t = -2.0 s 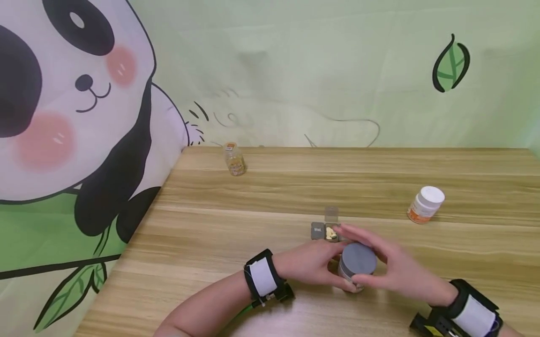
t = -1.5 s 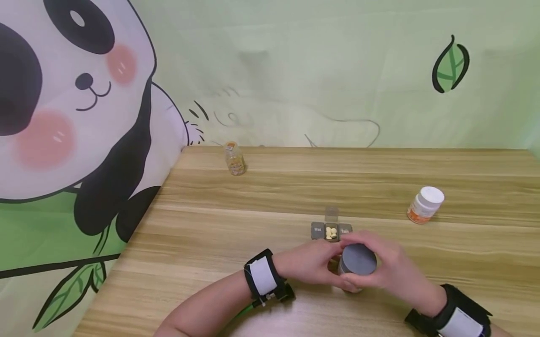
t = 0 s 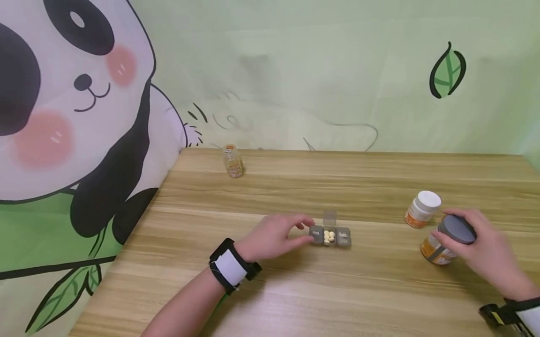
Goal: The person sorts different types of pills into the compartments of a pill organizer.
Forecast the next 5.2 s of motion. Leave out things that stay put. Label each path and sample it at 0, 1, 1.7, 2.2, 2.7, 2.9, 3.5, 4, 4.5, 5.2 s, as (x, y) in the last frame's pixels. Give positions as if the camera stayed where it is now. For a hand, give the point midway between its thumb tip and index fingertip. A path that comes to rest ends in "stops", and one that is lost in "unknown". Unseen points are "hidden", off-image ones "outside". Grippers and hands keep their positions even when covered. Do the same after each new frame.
large pill jar with gray lid: (447, 240) (460, 234) stops
left hand: (308, 227) (309, 227) (311, 230) (311, 230) (311, 229) (312, 230) (311, 232) (310, 232) (311, 228) (311, 211)
right hand: (422, 219) (343, 215) (321, 212) (321, 230) (321, 238) (321, 238) (319, 233) stops

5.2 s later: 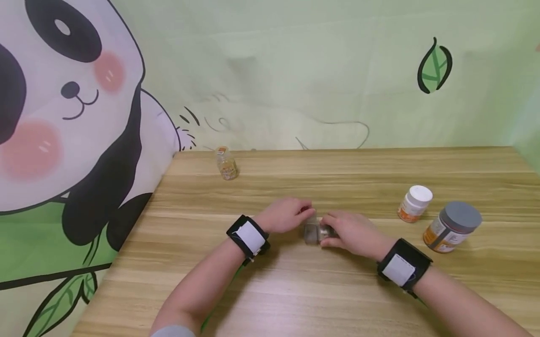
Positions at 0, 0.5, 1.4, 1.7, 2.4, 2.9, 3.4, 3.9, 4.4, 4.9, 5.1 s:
clear bottle of yellow capsules: (227, 165) (227, 165) (226, 165) (225, 165) (249, 203) (284, 244) (331, 270) (338, 273) (340, 276) stops
gold metal bottle cap: (222, 150) (222, 150) (222, 150) (220, 151) (245, 190) (280, 233) (330, 260) (338, 262) (341, 268) stops
left hand: (305, 210) (281, 198) (223, 155) (227, 161) (251, 196) (282, 238) (324, 264) (332, 268) stops
right hand: (314, 231) (317, 226) (336, 226) (337, 228) (346, 243) (345, 249) (327, 261) (324, 263) (333, 262) (342, 258) (338, 262)

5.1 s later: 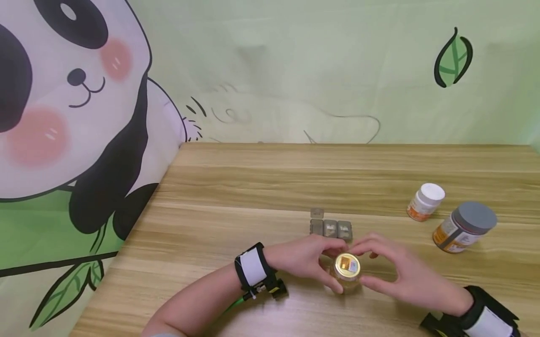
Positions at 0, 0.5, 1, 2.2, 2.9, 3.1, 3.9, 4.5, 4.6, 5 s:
gold metal bottle cap: (348, 266) (348, 266) (348, 264) (351, 261) (392, 240) (395, 242) (395, 257) stops
left hand: (339, 268) (337, 268) (338, 268) (339, 265) (337, 269) (337, 268) (337, 268) (337, 268) (337, 267) (316, 224)
right hand: (344, 260) (326, 265) (340, 256) (332, 258) (370, 236) (376, 237) (375, 251) (373, 254) (369, 253) (344, 262)

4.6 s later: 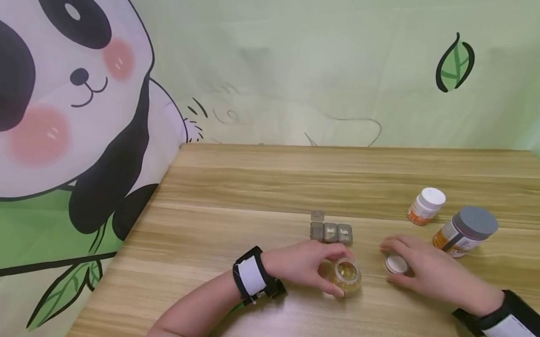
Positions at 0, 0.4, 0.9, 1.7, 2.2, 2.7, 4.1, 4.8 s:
clear bottle of yellow capsules: (345, 275) (345, 278) (344, 278) (350, 265) (351, 233) (340, 230) (341, 227) (365, 240)
left hand: (338, 270) (317, 226) (311, 223) (310, 229) stops
right hand: (370, 257) (344, 266) (333, 270) (338, 258) (342, 229) (334, 224) (334, 223) (352, 233)

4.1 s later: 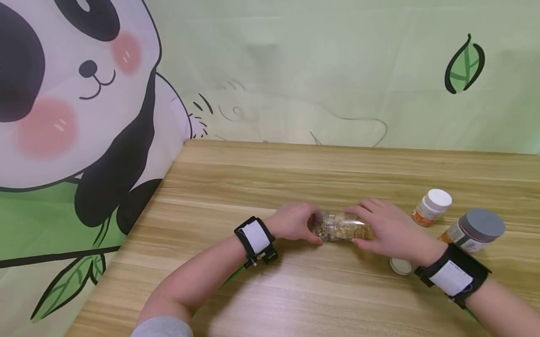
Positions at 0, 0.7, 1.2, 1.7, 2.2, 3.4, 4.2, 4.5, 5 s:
clear bottle of yellow capsules: (346, 227) (371, 240) (357, 271) (352, 278) stops
gold metal bottle cap: (401, 265) (401, 265) (401, 265) (401, 265) (401, 265) (402, 264) (376, 249) (359, 264) (357, 269)
right hand: (340, 222) (358, 233) (343, 262) (339, 270) (342, 272) (378, 256) (359, 247) (349, 261) (346, 266)

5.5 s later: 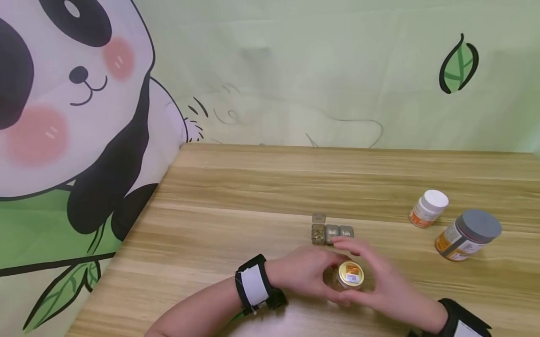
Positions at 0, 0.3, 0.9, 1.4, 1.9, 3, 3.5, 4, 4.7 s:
clear bottle of yellow capsules: (348, 282) (348, 283) (348, 281) (349, 283) (348, 282) (348, 283) (345, 281) (348, 280) (393, 242)
gold metal bottle cap: (351, 274) (351, 274) (351, 274) (351, 273) (350, 274) (350, 275) (348, 272) (352, 273) (402, 229)
left hand: (341, 278) (346, 275) (340, 279) (342, 277) (342, 278) (343, 275) (339, 276) (344, 275) (331, 256)
right hand: (330, 264) (345, 267) (337, 258) (341, 268) (344, 263) (343, 264) (339, 268) (343, 269) (385, 225)

